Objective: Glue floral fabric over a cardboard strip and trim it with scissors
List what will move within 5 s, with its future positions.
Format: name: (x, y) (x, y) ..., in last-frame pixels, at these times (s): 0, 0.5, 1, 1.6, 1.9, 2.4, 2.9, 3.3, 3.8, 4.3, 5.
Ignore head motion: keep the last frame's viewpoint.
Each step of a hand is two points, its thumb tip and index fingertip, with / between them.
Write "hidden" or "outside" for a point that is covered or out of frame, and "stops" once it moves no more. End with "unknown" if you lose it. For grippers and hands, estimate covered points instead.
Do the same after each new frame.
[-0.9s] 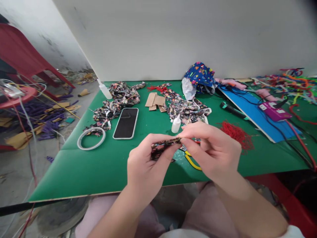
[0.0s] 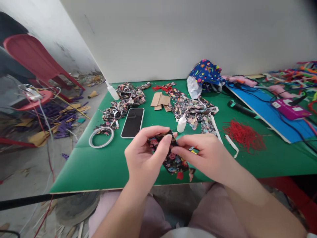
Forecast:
floral fabric-covered cardboard strip with red tassel: (169, 155) (171, 152) (171, 151) (160, 145) (163, 148) (173, 148) (176, 151) (175, 152) (176, 152) (176, 155) (177, 152)
scissors with red and yellow handles: (193, 151) (193, 151) (193, 151) (196, 151) (201, 147) (213, 146) (212, 148) (211, 147) (211, 146) (230, 140) (212, 146)
left hand: (169, 135)/(168, 131) (164, 129)/(165, 128) (169, 130)/(162, 122) (166, 127)/(161, 124) (174, 131)/(169, 131) (185, 150)/(189, 143) (189, 151)/(189, 149) (191, 149)/(190, 150) (193, 148)/(193, 149) (192, 145)/(190, 141) (193, 149)/(191, 148)
right hand: (172, 149)/(181, 158) (172, 148)/(181, 156) (171, 145)/(179, 152) (207, 157)/(205, 154) (211, 152)/(205, 147) (203, 152)/(214, 136) (205, 150)/(217, 141) (207, 149)/(217, 143) (208, 147)/(221, 144) (211, 146)/(221, 134) (205, 149)/(218, 143)

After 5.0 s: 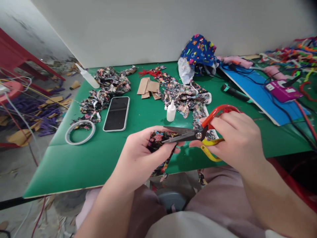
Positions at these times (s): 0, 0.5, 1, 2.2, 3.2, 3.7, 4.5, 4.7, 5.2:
floral fabric-covered cardboard strip with red tassel: (159, 145) (159, 145) (159, 145) (159, 153) (162, 160) (163, 154) (174, 164) (174, 164) (170, 158)
scissors with red and yellow handles: (201, 135) (200, 135) (199, 134) (198, 134) (202, 135) (205, 136) (210, 146) (210, 145) (199, 150)
left hand: (178, 141)/(177, 139) (178, 141)/(175, 139) (177, 141)/(178, 140) (180, 140)/(181, 137) (179, 137)/(173, 127) (176, 132)/(169, 124) (175, 132)/(169, 122) (174, 134)/(168, 121) (160, 123)/(165, 128)

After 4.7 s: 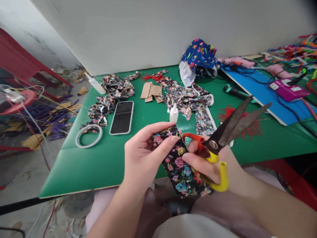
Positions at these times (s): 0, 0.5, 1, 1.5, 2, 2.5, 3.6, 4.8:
floral fabric-covered cardboard strip with red tassel: (178, 165) (174, 159) (173, 157) (175, 155) (173, 155) (171, 160) (165, 169) (169, 178)
scissors with red and yellow handles: (212, 146) (202, 151) (198, 154) (199, 151) (197, 158) (200, 167) (205, 137) (202, 139)
left hand: (177, 136)/(171, 124) (163, 127)/(169, 131) (168, 129)/(170, 133) (169, 127)/(172, 130) (173, 128)/(169, 125) (180, 134)/(172, 135) (175, 138)/(160, 133) (182, 150)/(175, 137)
right hand: (182, 156)/(191, 161) (178, 156)/(190, 159) (177, 154)/(186, 157) (178, 150)/(190, 155) (180, 154)/(189, 158) (181, 161)/(185, 163) (186, 151)/(198, 135) (206, 130)/(212, 138)

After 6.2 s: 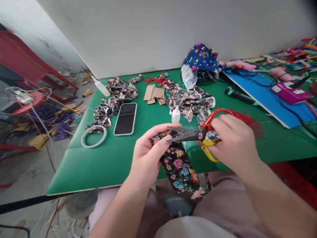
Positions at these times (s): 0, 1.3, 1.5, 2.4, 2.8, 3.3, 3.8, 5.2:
floral fabric-covered cardboard strip with red tassel: (178, 165) (174, 136) (174, 125) (181, 140) (186, 122) (173, 125) (167, 128) (146, 128)
scissors with red and yellow handles: (202, 135) (212, 134) (220, 123) (211, 132) (233, 106) (207, 127) (205, 135) hidden
left hand: (172, 136)/(175, 128) (153, 120)/(151, 113) (172, 129)/(170, 125) (183, 142)/(175, 151) (152, 121)/(155, 132) (159, 120)/(163, 127) (168, 135)/(172, 119) (160, 131)/(133, 105)
right hand: (200, 132)/(210, 136) (192, 140)/(197, 142) (194, 129)/(199, 129) (188, 134)/(191, 129) (203, 118)/(208, 116) (181, 136)/(184, 132) (182, 143)/(181, 132) unknown

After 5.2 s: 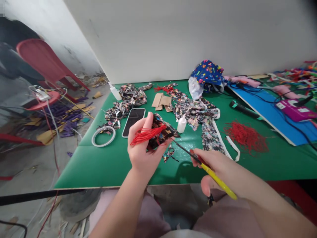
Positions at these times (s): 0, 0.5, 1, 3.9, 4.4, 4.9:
floral fabric-covered cardboard strip with red tassel: (159, 132) (173, 135) (170, 133) hidden hidden (178, 153)
left hand: (170, 136)/(152, 113) (177, 143)/(171, 124) (181, 144)/(169, 118) unknown

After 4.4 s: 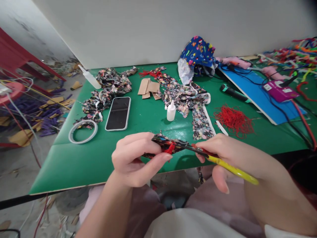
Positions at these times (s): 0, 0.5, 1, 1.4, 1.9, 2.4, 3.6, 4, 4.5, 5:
floral fabric-covered cardboard strip with red tassel: hidden (162, 144) (163, 144) (162, 144) (162, 143) (165, 145) (165, 145) (166, 146) (169, 146) (168, 145)
right hand: (199, 157)/(212, 166) (199, 155)/(213, 163) (204, 160)/(210, 166) (205, 164)/(210, 164) (205, 156)/(212, 162) (202, 158)/(208, 164) (198, 168)/(208, 166) (200, 165)/(203, 165) (196, 163)/(202, 166) (191, 171)/(207, 164)

